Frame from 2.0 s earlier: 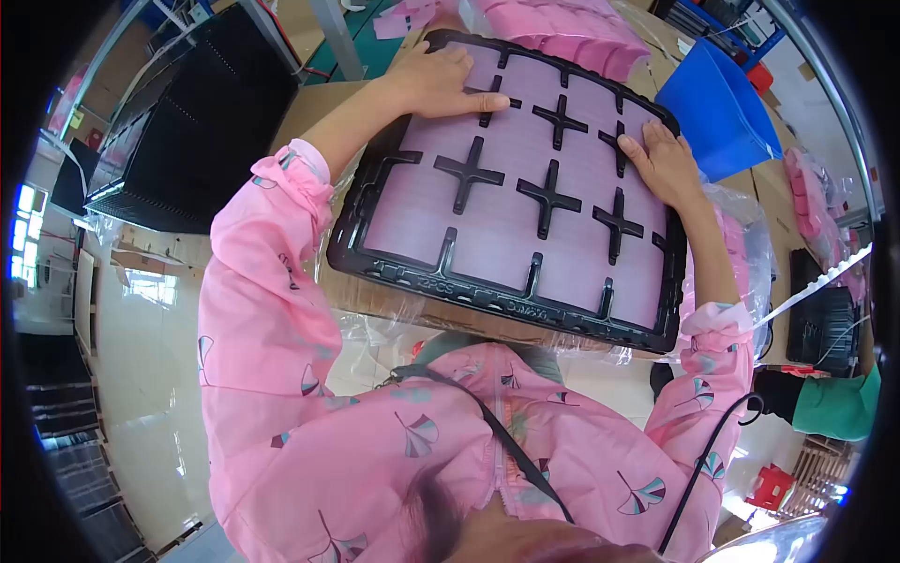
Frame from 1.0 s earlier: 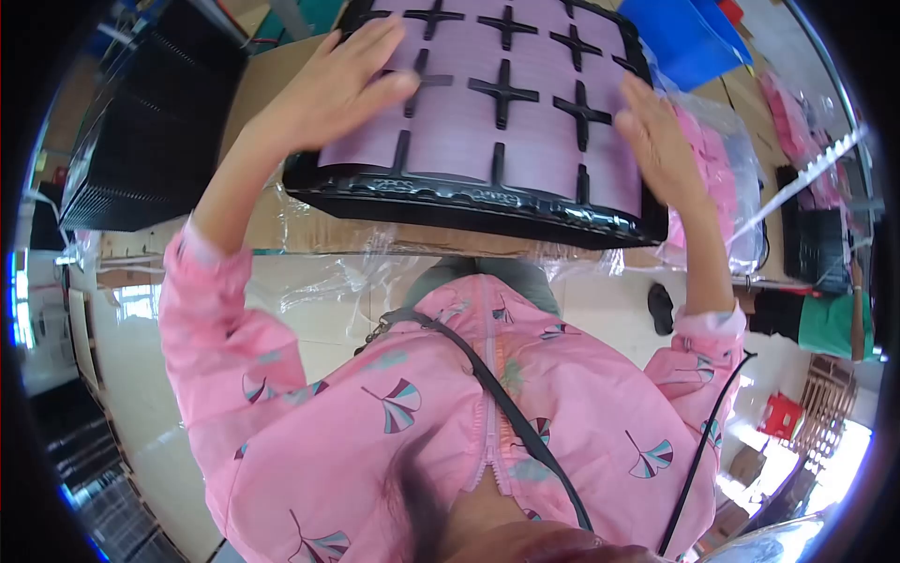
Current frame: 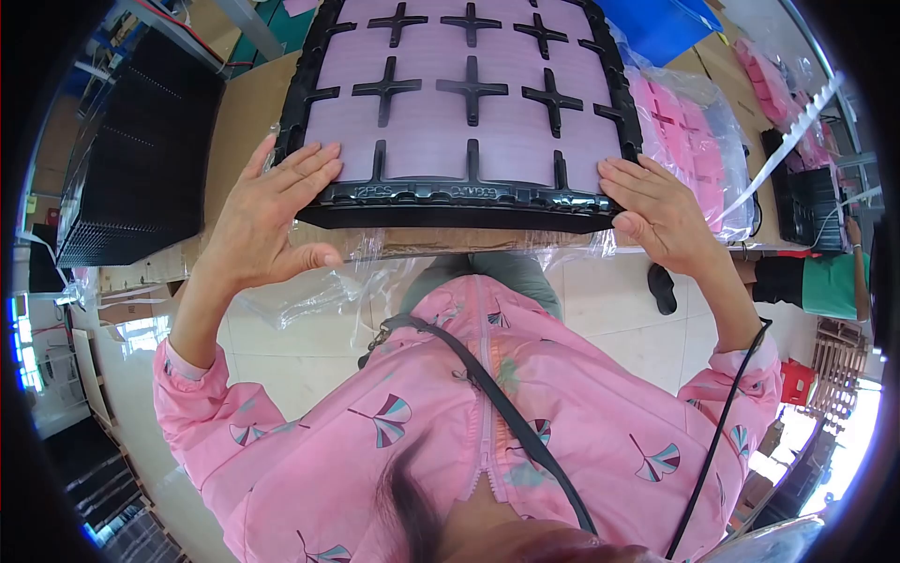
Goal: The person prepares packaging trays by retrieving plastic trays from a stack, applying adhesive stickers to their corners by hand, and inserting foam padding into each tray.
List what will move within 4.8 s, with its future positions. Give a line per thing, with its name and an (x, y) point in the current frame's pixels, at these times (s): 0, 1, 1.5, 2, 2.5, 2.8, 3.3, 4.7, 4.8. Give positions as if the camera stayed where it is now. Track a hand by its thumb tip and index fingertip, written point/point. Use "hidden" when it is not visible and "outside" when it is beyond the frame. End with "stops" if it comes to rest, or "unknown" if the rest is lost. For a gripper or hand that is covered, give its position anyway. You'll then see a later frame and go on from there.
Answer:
black plastic tray with pink foam: (468, 84) (456, 61) (472, 56) (470, 62) (406, 66) hidden (49, 178) (56, 177) (56, 175)
left hand: (344, 267)/(326, 162) (359, 248)/(341, 147) (349, 256)/(327, 157) (366, 229)/(336, 155) (413, 148)/(442, 90) unknown
right hand: (613, 225)/(610, 181) (598, 214)/(590, 173) (608, 220)/(604, 179) (610, 223)/(614, 183) (649, 210)/(669, 161) (686, 164)/(738, 106) (612, 154)/(619, 109) (589, 179)/(587, 156) (594, 182)/(594, 157)

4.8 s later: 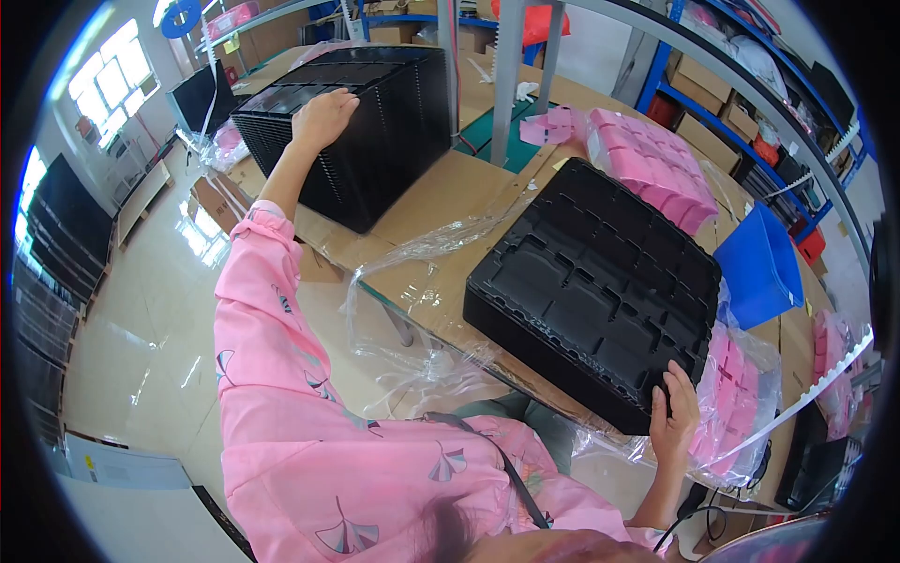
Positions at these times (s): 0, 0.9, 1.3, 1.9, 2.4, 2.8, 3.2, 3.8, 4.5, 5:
long white sticker strip: (816, 388) (794, 371) (747, 328) (698, 342) (701, 339) (709, 327) (712, 333) (706, 330) (689, 334) (690, 342)
small white adhesive sticker: hidden hidden hidden hidden hidden hidden hidden (698, 339) (664, 397) (665, 392)
left hand: (354, 102)/(350, 98) (739, 350)/(755, 336) (761, 344)/(748, 328) (698, 357)/(689, 355) (704, 353)/(695, 355) (715, 339)/(702, 345) (717, 337)/(713, 343) (708, 328)/(704, 333) (703, 323)/(695, 336) (701, 337)/(695, 335)
right hand: (662, 392)/(670, 376) (733, 411)/(733, 408) (671, 388)/(670, 392) (685, 365)/(709, 353) (688, 357)/(705, 349) (690, 353)/(704, 347) (702, 348)/(721, 342) (698, 348)/(704, 348) (669, 396)/(673, 394) (675, 380)/(681, 369)

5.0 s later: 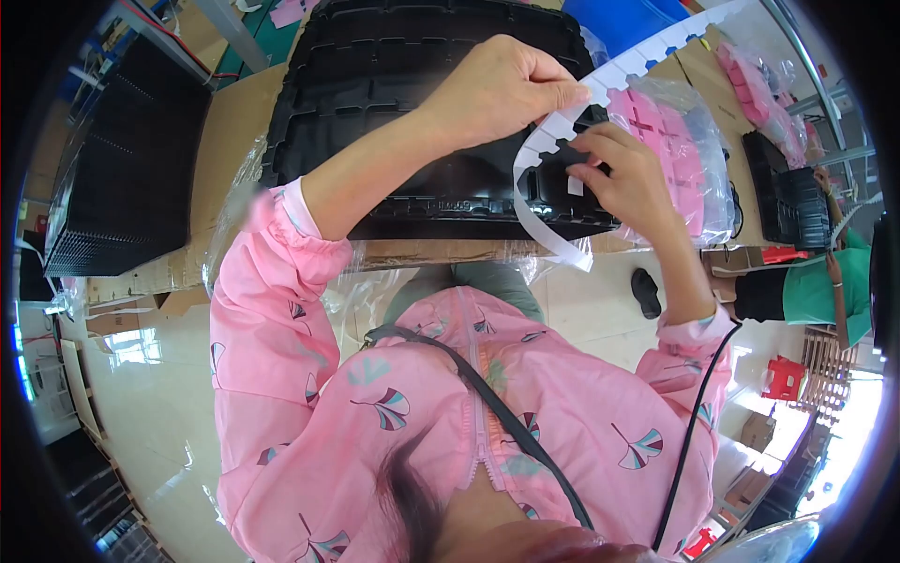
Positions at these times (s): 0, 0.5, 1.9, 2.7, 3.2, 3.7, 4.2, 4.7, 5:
long white sticker strip: (570, 113) (568, 92) (521, 22) (512, 32) (506, 41) (551, 65) (649, 147) (633, 143) (618, 122)
small white adhesive sticker: hidden (560, 108) hidden (550, 26) stops
small white adhesive sticker: hidden hidden hidden hidden (496, 63) (394, 114) (314, 170) stops
left hand: (581, 101)/(572, 101) (577, 86)/(568, 87) (521, 25)/(517, 33) (515, 21)/(511, 27) (513, 16)/(507, 27) (516, 18)/(523, 27) (620, 173)/(610, 172) (594, 172)/(588, 170) (583, 141)/(580, 139)
right hand: (579, 167)/(579, 151) (557, 119)/(575, 105) (558, 23)/(554, 22) (567, 10)/outside (509, 79)/(513, 59) (554, 33)/(551, 31) (312, 161)/(321, 154) (312, 165)/(311, 157) (342, 95)/(330, 73)

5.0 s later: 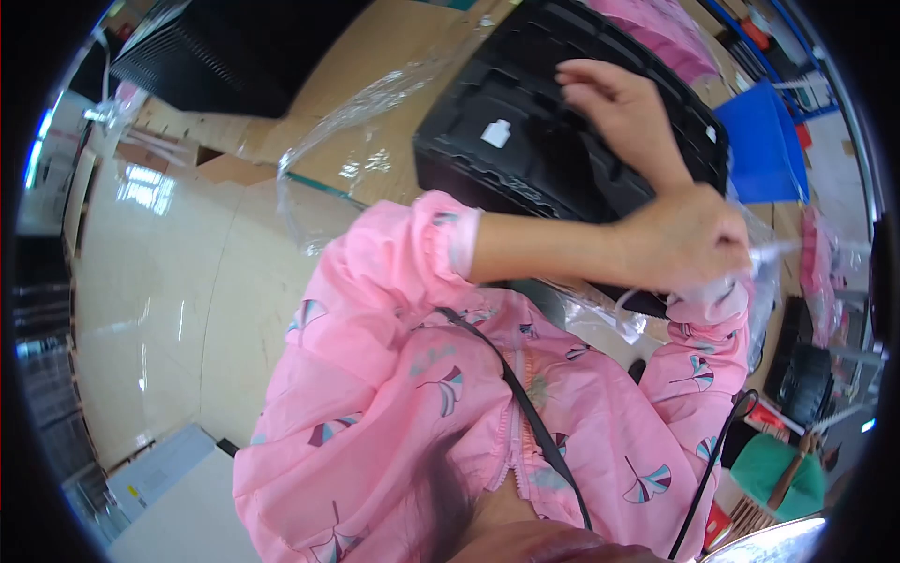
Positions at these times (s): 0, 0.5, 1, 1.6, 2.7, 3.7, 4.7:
long white sticker strip: (752, 260) (725, 187) (718, 182) (709, 177) (804, 310) stops
small white adhesive sticker: hidden hidden (703, 211) (698, 207) (570, 16) stops
left hand: (740, 266)/(732, 260) (751, 184)/(742, 178) (745, 168)/(730, 160) (735, 156)/(720, 152) (599, 191)/(612, 153) (589, 120)/(596, 108) (499, 116)/(494, 115)
right hand: (568, 91)/(564, 64) (711, 233)/(738, 222) (697, 223)/(716, 222) (696, 214)/(711, 217) (571, 12)/(573, 13) (608, 15)/outside (675, 195)/(673, 184)

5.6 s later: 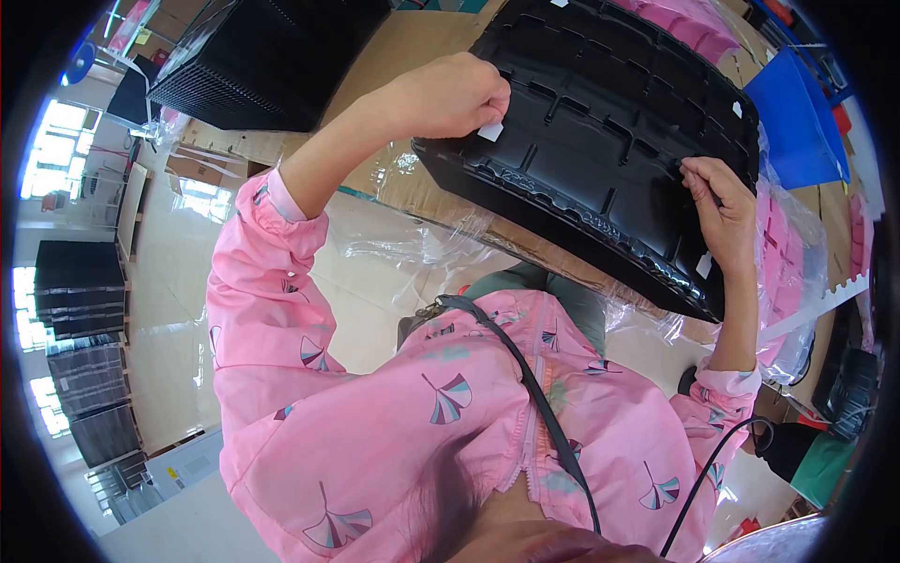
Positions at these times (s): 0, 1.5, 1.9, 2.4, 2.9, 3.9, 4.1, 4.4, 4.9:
small white adhesive sticker: (491, 129) (702, 148) (694, 155) (694, 164) (691, 173) hidden hidden hidden hidden
left hand: (491, 111)/(487, 112) (706, 133)/(699, 131) (696, 141)/(692, 141) (698, 151)/(690, 152) (696, 167)/(689, 162) (695, 127)/(695, 139) (691, 132)/(693, 141) (690, 136)/(691, 146) (694, 138)/(691, 149)
right hand: (692, 175)/(688, 164) (719, 255)/(718, 254) (724, 257)/(720, 255) (718, 261)/(719, 261) (714, 268)/(715, 266) (717, 129)/(711, 124) (751, 104)/(748, 98) (742, 104)/(739, 99) (742, 103)/(741, 102)

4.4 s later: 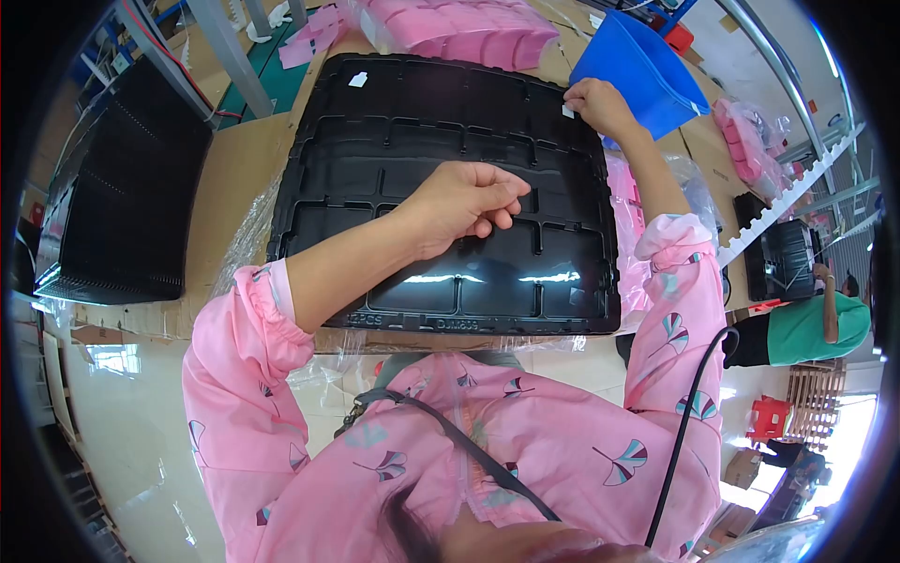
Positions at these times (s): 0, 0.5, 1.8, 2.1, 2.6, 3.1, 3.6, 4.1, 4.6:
small white adhesive sticker: (568, 110) (566, 110) (564, 126) (486, 184) hidden hidden hidden hidden hidden
small white adhesive sticker: (357, 79) (357, 79) (357, 79) (357, 79) (357, 79) (356, 81) (353, 82) (343, 87) (483, 130)
left hand: (517, 190)/(523, 193) (521, 191)/(523, 198) (519, 191)/(523, 198) (498, 148)/(513, 174) (491, 132)/(506, 161) (480, 114)/(502, 145) (490, 122)/(507, 152) (490, 132)/(501, 158) (457, 103)/(483, 136)
right hand: (572, 101)/(568, 96) (572, 99)/(570, 99) (575, 130)/(576, 130) (514, 178)/(514, 173) (381, 65)/(379, 63) (364, 73)/(366, 69) (363, 70)/(368, 69) (357, 86)/(361, 82) (498, 142)/(495, 138)

